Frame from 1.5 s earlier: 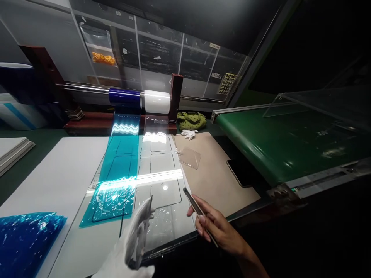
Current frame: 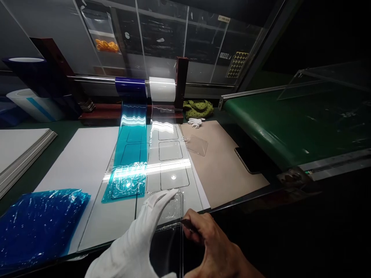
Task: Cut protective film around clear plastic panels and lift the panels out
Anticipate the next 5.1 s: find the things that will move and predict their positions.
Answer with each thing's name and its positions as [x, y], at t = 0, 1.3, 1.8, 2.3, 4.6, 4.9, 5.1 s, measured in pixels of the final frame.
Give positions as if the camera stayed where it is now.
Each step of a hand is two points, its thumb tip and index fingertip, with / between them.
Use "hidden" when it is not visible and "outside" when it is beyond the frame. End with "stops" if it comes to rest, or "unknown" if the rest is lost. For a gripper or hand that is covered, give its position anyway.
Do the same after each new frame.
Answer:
utility knife: [190, 225] [221, 181] [225, 178] stops
clear plastic panel: [168, 236] [179, 212] [177, 211] [172, 204] [171, 174] [171, 174] hidden
clear plastic panel: [198, 146] [198, 146] [198, 146] [198, 146] [187, 138] [186, 142] [185, 177]
left hand: [178, 226]/[178, 199] [182, 229]/[182, 177] [177, 221]/[173, 178] [171, 217]/[163, 173] unknown
right hand: outside/[191, 242] [213, 187]/[217, 185] [188, 212]/[191, 210] [215, 222]/[212, 196] [182, 133]/[186, 133] [188, 136]/[186, 141] [202, 159]/[196, 167]

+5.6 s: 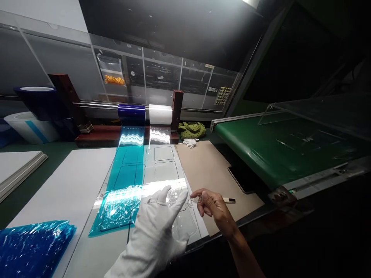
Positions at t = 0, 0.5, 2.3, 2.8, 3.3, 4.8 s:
utility knife: [225, 200] [225, 200] [213, 198] [206, 232] [201, 245] [217, 192]
clear plastic panel: [181, 212] [182, 213] hidden [171, 247] [182, 259] [181, 246]
right hand: [201, 191]/[191, 199] [196, 198]/[192, 206] [211, 201]/[213, 195] [209, 230]/[206, 247] outside/[201, 256] [211, 191]/[210, 188]

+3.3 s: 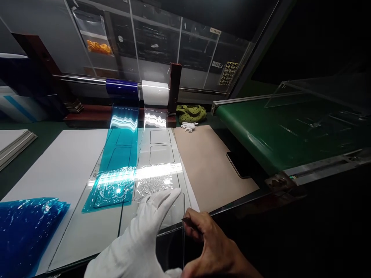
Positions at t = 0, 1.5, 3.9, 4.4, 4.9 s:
utility knife: [191, 225] [213, 176] hidden hidden [202, 169]
clear plastic panel: [172, 236] [171, 224] [156, 156] stops
panel covered in blue film: [110, 190] [110, 190] [110, 190] [114, 187] [105, 183]
left hand: [173, 253]/[177, 191] [170, 238]/[150, 180] unknown
right hand: outside/[189, 235] [206, 175]/[206, 172] [167, 159]/[159, 133] [185, 161]/[182, 147] [200, 171]/[200, 161]

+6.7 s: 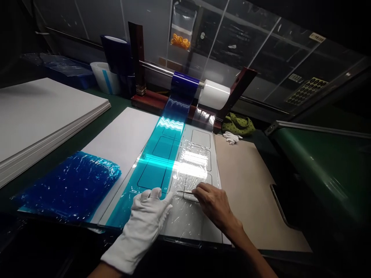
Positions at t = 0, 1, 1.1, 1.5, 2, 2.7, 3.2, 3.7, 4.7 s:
utility knife: [190, 193] [233, 203] [232, 196] [190, 160] [208, 165] [227, 235] [224, 246] [228, 234] [225, 202]
clear plastic panel: [185, 220] [185, 220] [185, 220] [185, 220] [185, 220] [185, 220] [187, 221] [160, 162] [152, 175]
left hand: [166, 206]/[168, 194] [170, 172]/[168, 172] [172, 170]/[170, 170] unknown
right hand: [198, 192]/[195, 197] [241, 200]/[238, 207] [238, 194]/[235, 200] [196, 159]/[194, 162] [214, 164]/[212, 168] [234, 238]/[232, 238] [227, 249]/[226, 248] [229, 236]/[229, 240] [229, 202]/[227, 204]

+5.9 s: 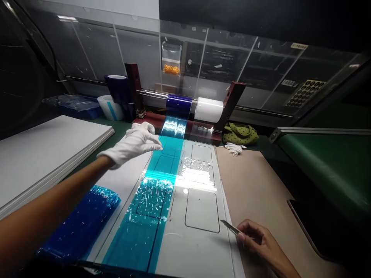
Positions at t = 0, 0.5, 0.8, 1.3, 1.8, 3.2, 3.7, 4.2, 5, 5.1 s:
utility knife: [234, 229] [204, 222] [186, 218] [154, 211] [134, 211] hidden [186, 204] [151, 173] [181, 181] [186, 181]
clear plastic panel: [159, 154] [162, 157] [162, 165] stops
panel covered in blue film: [133, 249] [133, 249] [133, 249] [133, 249] [133, 249] [60, 218] [55, 223] stops
left hand: [165, 148]/[160, 147] [164, 147]/[159, 145] [161, 139]/[157, 129] [122, 236]/[130, 221] [115, 250]/[120, 231] outside/[4, 236] [51, 235]/[50, 217] [144, 185]/[143, 177] [144, 185]/[145, 179] [143, 186]/[144, 180]

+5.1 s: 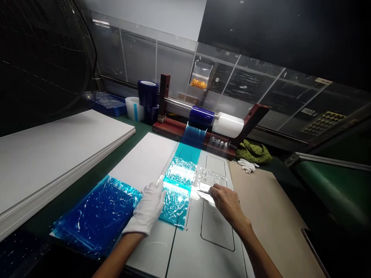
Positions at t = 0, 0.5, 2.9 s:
utility knife: [205, 192] [196, 210] [255, 238]
clear plastic panel: [173, 205] [172, 206] [105, 214]
left hand: [164, 190]/[163, 184] [176, 234]/[167, 193] [133, 210]/[126, 184]
right hand: [215, 191]/[211, 198] [204, 213]/[200, 214] [254, 239]/[253, 235]

